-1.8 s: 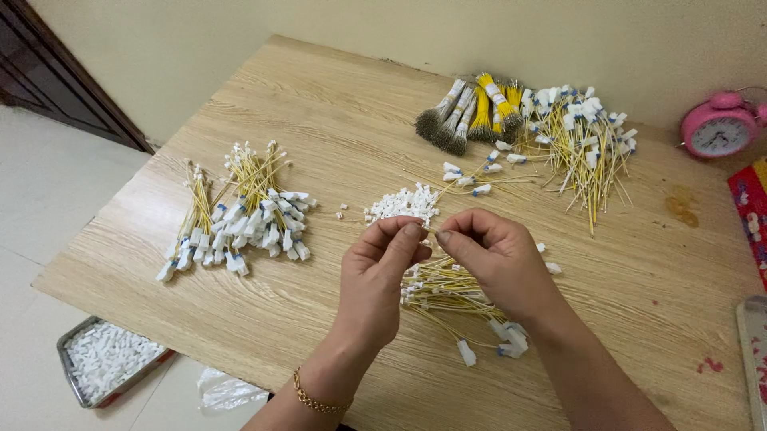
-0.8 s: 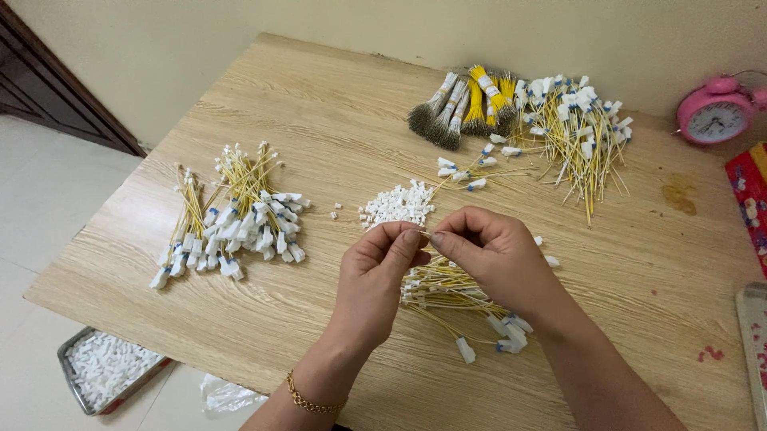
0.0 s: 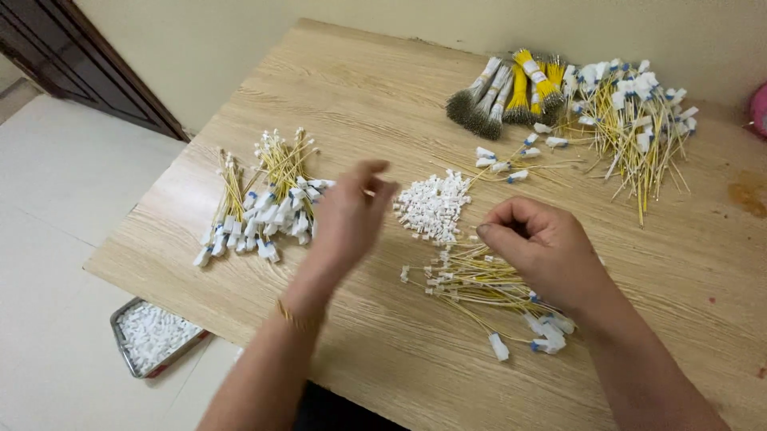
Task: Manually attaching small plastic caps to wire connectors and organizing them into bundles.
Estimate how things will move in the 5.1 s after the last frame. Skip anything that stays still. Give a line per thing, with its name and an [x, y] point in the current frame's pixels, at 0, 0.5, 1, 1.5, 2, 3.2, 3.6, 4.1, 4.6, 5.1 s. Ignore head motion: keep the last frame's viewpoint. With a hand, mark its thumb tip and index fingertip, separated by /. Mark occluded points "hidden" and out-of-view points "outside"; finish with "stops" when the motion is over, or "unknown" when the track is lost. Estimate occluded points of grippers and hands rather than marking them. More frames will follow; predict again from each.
yellow and white wire with white connector: [477, 231] [481, 233] [479, 234] [482, 237] [499, 240] hidden hidden hidden hidden hidden
yellow and white wire with white connector: hidden hidden hidden hidden hidden [532, 160] [524, 207] [471, 222] [461, 224] [456, 230]
small white plastic cap: [394, 199] [428, 215] [464, 232] [465, 237] [472, 242] hidden hidden hidden hidden hidden
left hand: [398, 188]/[390, 166] [377, 193]/[375, 196] [455, 235]/[461, 222] [452, 238]/[459, 223] [461, 240]/[468, 231] [460, 211]/[453, 175] [500, 220]/[499, 232] [462, 228]/[462, 234] [450, 230]/[457, 226] [443, 226]/[451, 228]
right hand: [484, 236]/[483, 238] [491, 239]/[488, 242] [490, 244]/[486, 245] [485, 246]/[489, 254] [477, 244]/[484, 253] [565, 160]/[553, 151] [564, 209]/[547, 206] [478, 222]/[475, 216] [475, 230]/[470, 233] [464, 239]/[457, 238]

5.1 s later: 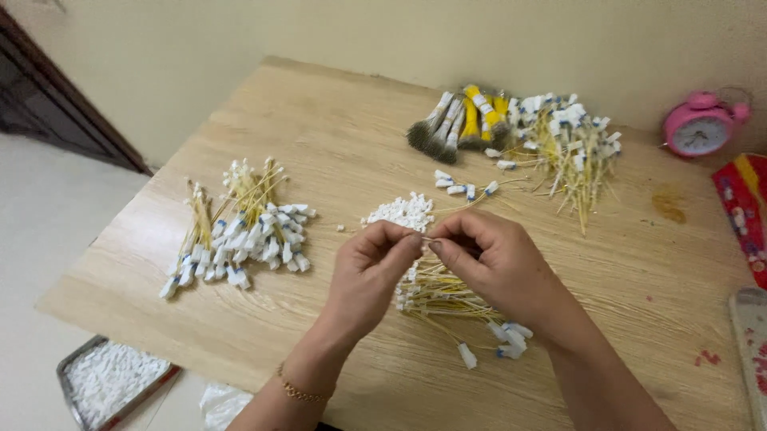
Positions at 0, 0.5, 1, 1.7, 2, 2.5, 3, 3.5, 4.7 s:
yellow and white wire with white connector: [429, 239] [437, 231] [438, 234] [433, 238] [437, 239] [440, 241] [441, 247] [456, 250] [470, 266]
small white plastic cap: [340, 227] [344, 223] [370, 229] [423, 241] [427, 240] [416, 240] [424, 245] [429, 249] [441, 261]
left hand: [417, 237]/[424, 239] [345, 235]/[342, 223] [354, 229]/[351, 228] [412, 240]/[418, 241] [421, 237]/[426, 238] [405, 234]/[418, 232] [411, 241]/[422, 235] [416, 243]/[428, 238] [425, 257]/[437, 250]
right hand: [437, 247]/[430, 246] [443, 236]/[438, 239] [446, 240]/[447, 246] [438, 241]/[437, 251] [440, 241]/[438, 250] [446, 241]/[445, 255] [446, 254]/[450, 261] [449, 256]/[452, 263] [450, 272]/[455, 277]

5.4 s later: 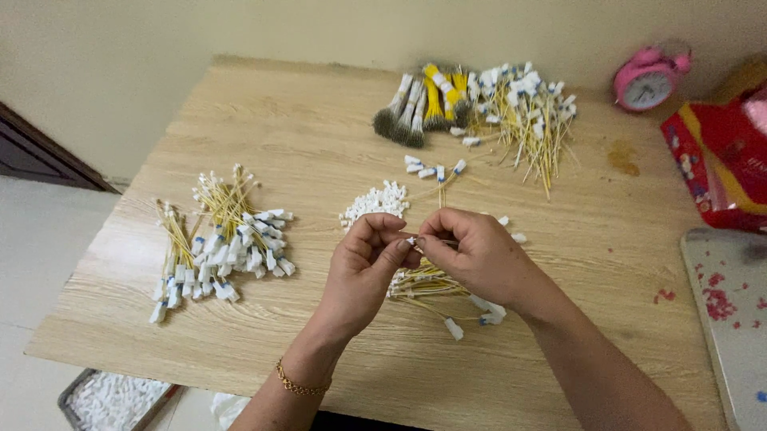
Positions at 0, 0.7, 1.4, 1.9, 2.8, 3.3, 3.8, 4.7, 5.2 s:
yellow and white wire with white connector: [436, 187] [440, 165] [450, 173] [430, 188] [410, 178] [436, 152] [439, 154] [440, 175] [443, 174]
small white plastic cap: hidden hidden hidden hidden hidden hidden [410, 173] [414, 189] [419, 191]
left hand: [403, 241]/[400, 226] [398, 259]/[405, 250] [450, 191]/[446, 190] [405, 200]/[409, 203] [399, 186]/[403, 188] [416, 210]/[412, 199] [410, 177]/[410, 169] [406, 187]/[410, 182] [411, 189]/[416, 185]
right hand: [423, 247]/[427, 252] [466, 151]/[461, 150] [464, 180]/[459, 162] [464, 194]/[458, 173] [422, 194]/[419, 192] [435, 166]/[435, 171] [439, 173]/[439, 179] [428, 187]/[432, 193] [434, 187]/[439, 195]

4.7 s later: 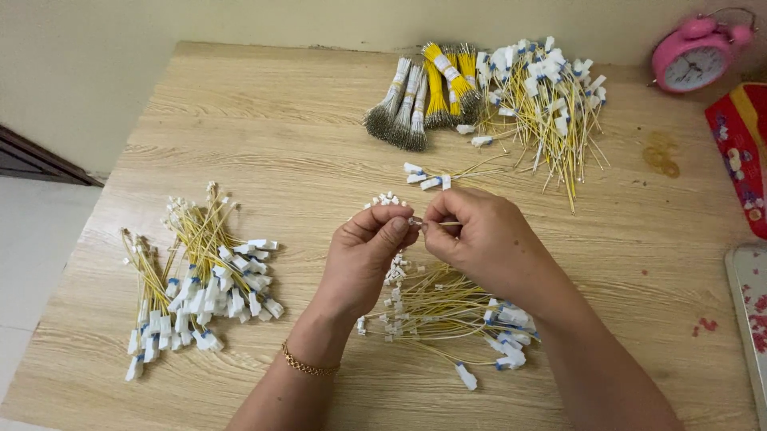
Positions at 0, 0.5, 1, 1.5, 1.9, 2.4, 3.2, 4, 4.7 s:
yellow and white wire with white connector: [446, 184] [446, 184] [446, 184] [446, 184] [438, 207] [438, 199] [442, 235] [384, 242] [396, 248]
left hand: [402, 220]/[407, 213] [408, 224]/[414, 217] [414, 225]/[417, 219] [424, 289]/[433, 284] [415, 258]/[421, 247] [419, 226]/[403, 195] [402, 231]/[408, 232] [396, 233]/[397, 224] [389, 225]/[393, 219]
right hand: [427, 229]/[433, 235] [435, 230]/[441, 237] [427, 230]/[430, 241] [507, 180]/[500, 180] [437, 187]/[451, 180] [439, 181]/[449, 167] [499, 184]/[519, 165] [413, 230]/[409, 229] [423, 233]/[414, 237]

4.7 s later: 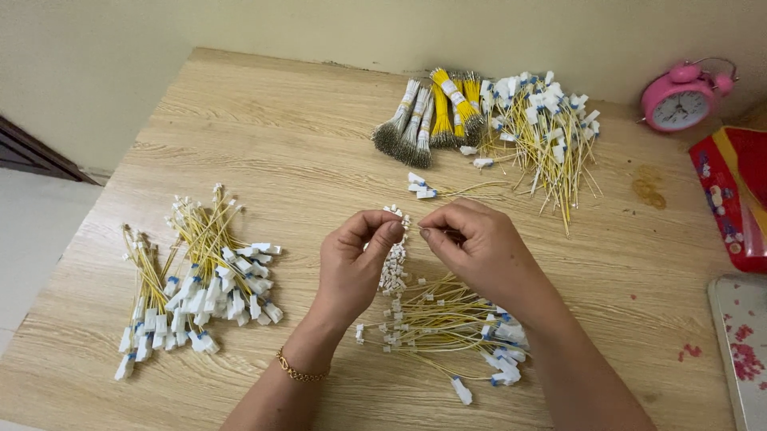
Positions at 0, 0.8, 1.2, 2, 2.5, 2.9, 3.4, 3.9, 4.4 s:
yellow and white wire with white connector: [421, 227] [415, 228] [419, 225] [423, 229] [502, 205] [523, 203] [456, 231] stops
left hand: [399, 224]/[402, 220] [395, 222]/[400, 233] [398, 223]/[406, 228] [406, 219]/[409, 227] [409, 232]/[408, 218] [411, 215]/[406, 212] [412, 230]/[411, 216] [415, 235]/[413, 222] [417, 237]/[416, 224]
right hand: [431, 233]/[422, 237] [423, 231]/[418, 236] [424, 227]/[423, 239] [421, 237]/[426, 241] [482, 207]/[478, 213] [491, 206]/[489, 217] [447, 237]/[453, 249] [442, 236]/[448, 247] [443, 235]/[447, 247]

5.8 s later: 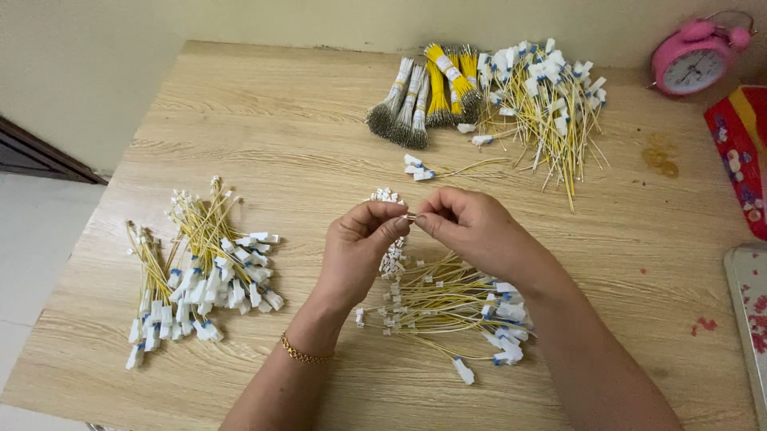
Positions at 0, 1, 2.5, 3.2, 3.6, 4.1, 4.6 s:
yellow and white wire with white connector: [455, 171] [455, 171] [438, 157] [443, 194] [422, 194] [437, 185] [416, 196]
left hand: [405, 222]/[403, 211] [399, 224]/[398, 216] [397, 234]/[402, 221] [431, 213]/[431, 193] [402, 210]/[403, 212] [399, 206]/[407, 208] [402, 200]/[413, 190]
right hand: [428, 226]/[426, 233] [418, 223]/[418, 229] [440, 162]/[438, 155] [448, 186]/[447, 170] [434, 195]/[433, 181] [464, 160]/[467, 134] [430, 197]/[427, 201]

